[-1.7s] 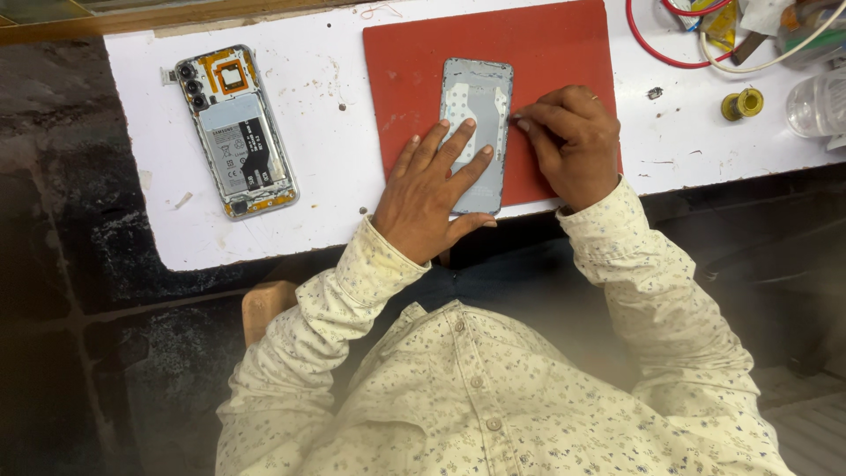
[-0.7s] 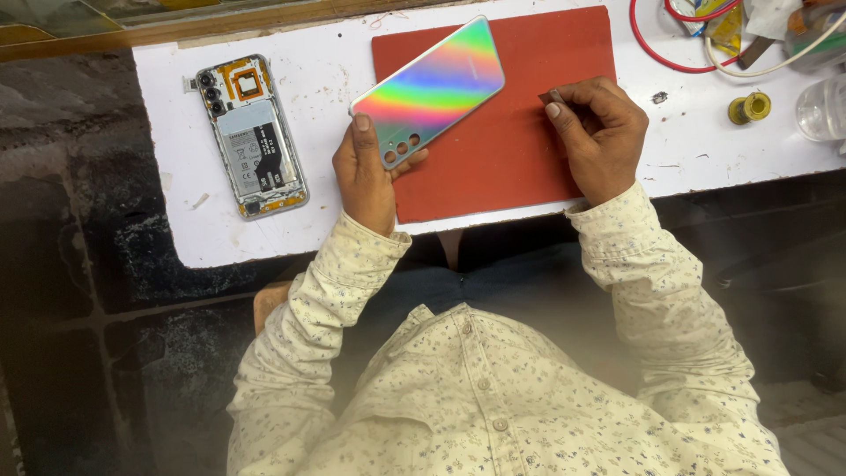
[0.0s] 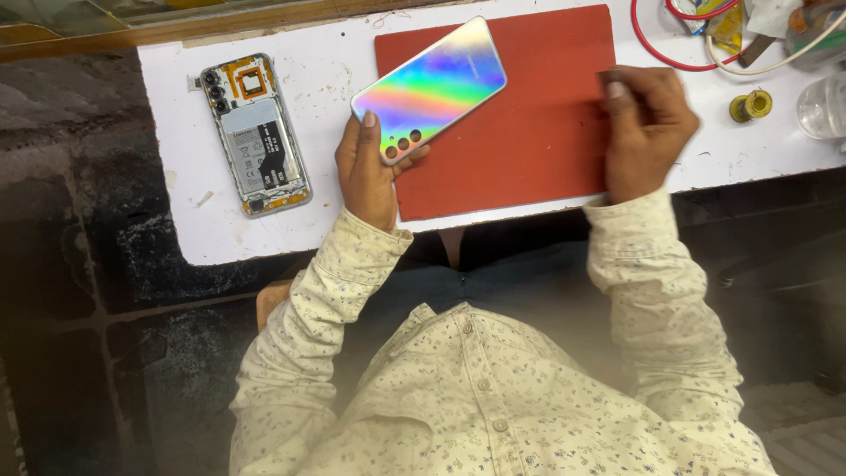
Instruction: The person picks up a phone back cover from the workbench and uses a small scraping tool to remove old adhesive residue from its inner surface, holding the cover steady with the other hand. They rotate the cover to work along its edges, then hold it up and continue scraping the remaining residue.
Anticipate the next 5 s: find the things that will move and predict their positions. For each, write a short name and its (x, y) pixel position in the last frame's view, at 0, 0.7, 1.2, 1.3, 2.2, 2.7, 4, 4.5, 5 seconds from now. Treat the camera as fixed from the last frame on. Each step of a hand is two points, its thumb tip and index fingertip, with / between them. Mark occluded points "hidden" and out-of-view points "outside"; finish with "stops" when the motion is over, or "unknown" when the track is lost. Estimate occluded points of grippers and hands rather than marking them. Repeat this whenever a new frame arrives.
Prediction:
phone back cover: (430, 90) (476, 130) (481, 135) (482, 136) (475, 128) (500, 179) (481, 163) stops
small metal razor blade: (609, 81) (690, 94) stops
left hand: (367, 114)/(399, 107) (471, 203)/(488, 158) (493, 217)/(495, 164) (493, 218)/(495, 165) (494, 206)/(488, 162) (466, 159)/(449, 102) (466, 111)/(447, 118) (472, 121)/(447, 122) (471, 124)/(444, 122)
right hand: (614, 78)/(611, 72) (622, 128)/(624, 119) (520, 161)/(522, 116) (522, 164)/(522, 121) (503, 156)/(525, 133) (547, 140)/(526, 128) (520, 137)/(523, 125) stops

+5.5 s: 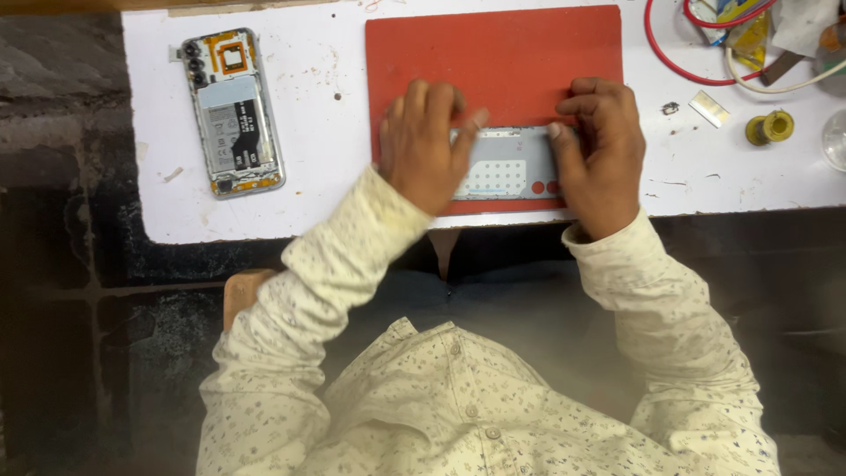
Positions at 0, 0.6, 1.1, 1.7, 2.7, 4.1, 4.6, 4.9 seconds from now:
left hand: (488, 121)/(460, 112) (511, 234)/(505, 170) (514, 240)/(514, 181) (512, 238)/(516, 180) (512, 233)/(514, 175) (510, 229)/(512, 174) (512, 224)/(512, 169) (510, 222)/(510, 167)
right hand: (554, 129)/(565, 115) (560, 129)/(584, 116) (544, 124)/(586, 131) (571, 126)/(576, 120) (562, 124)/(572, 122) (557, 119)/(570, 117) (566, 123)/(564, 107) (547, 124)/(555, 110)

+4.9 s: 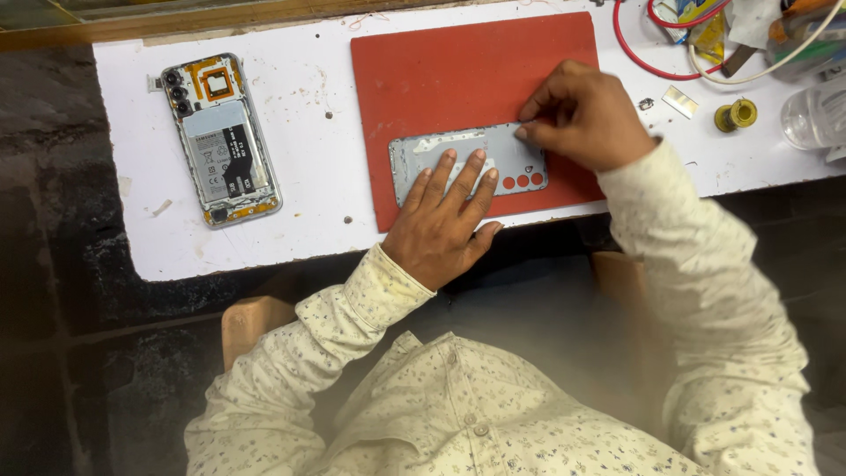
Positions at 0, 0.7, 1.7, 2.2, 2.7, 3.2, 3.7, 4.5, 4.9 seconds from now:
right hand: (521, 130)/(527, 116) (503, 126)/(513, 124) (507, 123)/(525, 125) (519, 121)/(534, 125) (506, 124)/(531, 128) (495, 133)/(539, 127) (503, 132)/(538, 128) (492, 108)/(529, 124) (484, 125)/(527, 135)

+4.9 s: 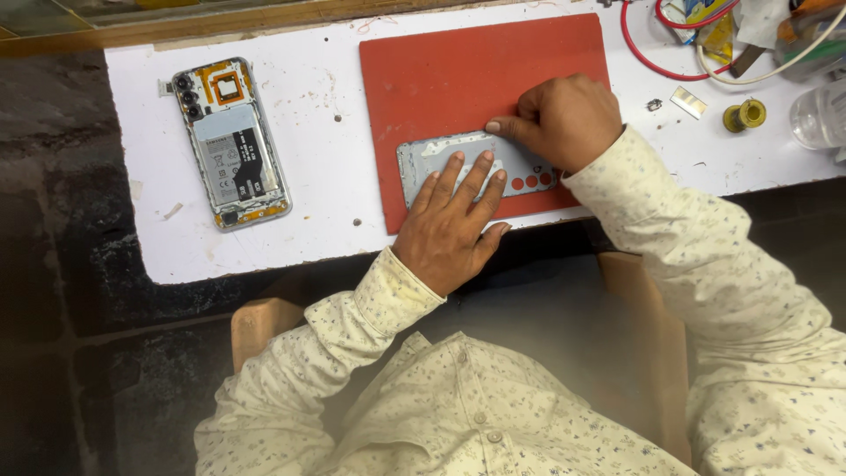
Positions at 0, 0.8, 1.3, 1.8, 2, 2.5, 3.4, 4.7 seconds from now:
right hand: (491, 126)/(534, 135) (495, 122)/(530, 129) (505, 122)/(526, 118) (500, 116)/(516, 109) (499, 115)/(515, 109) (503, 117)/(515, 107) (508, 124)/(507, 111) (494, 144)/(488, 113)

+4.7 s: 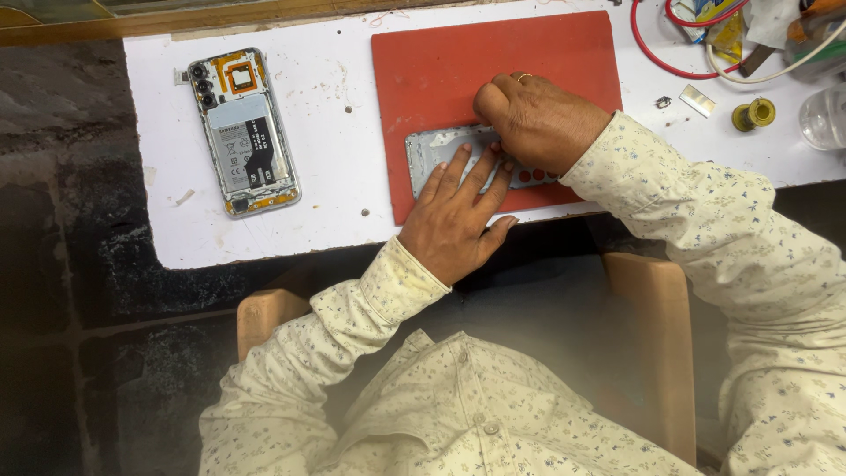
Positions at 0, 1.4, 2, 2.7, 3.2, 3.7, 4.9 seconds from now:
right hand: (502, 143)/(496, 112) (425, 132)/(417, 104) (608, 102)/(626, 70) (507, 178)/(486, 130) (562, 157)/(566, 111) (648, 66)/(572, 70) (496, 116)/(501, 109)

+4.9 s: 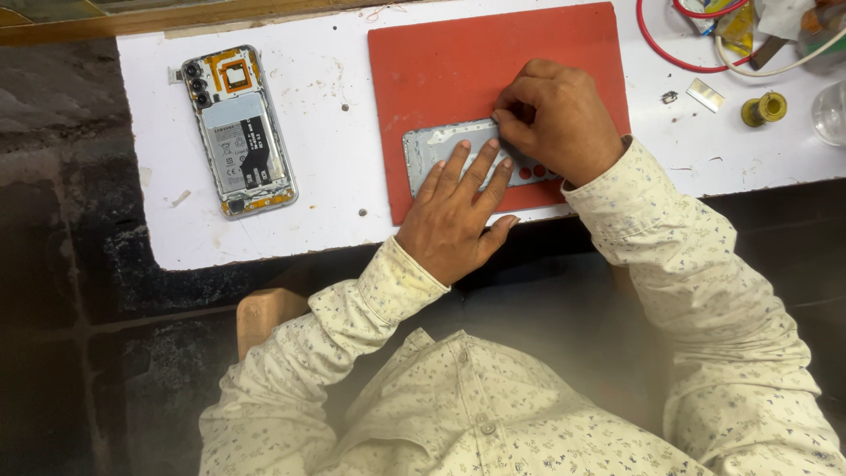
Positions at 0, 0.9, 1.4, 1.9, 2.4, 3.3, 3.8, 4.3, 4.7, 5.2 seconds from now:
right hand: (499, 111)/(504, 104) (505, 108)/(505, 99) (498, 106)/(502, 101) (502, 116)/(498, 104) (503, 111)/(504, 107) (506, 104)/(513, 100) (526, 98)/(529, 98) (619, 77)/(612, 70) (713, 112)/(709, 109) (693, 118)/(712, 99)

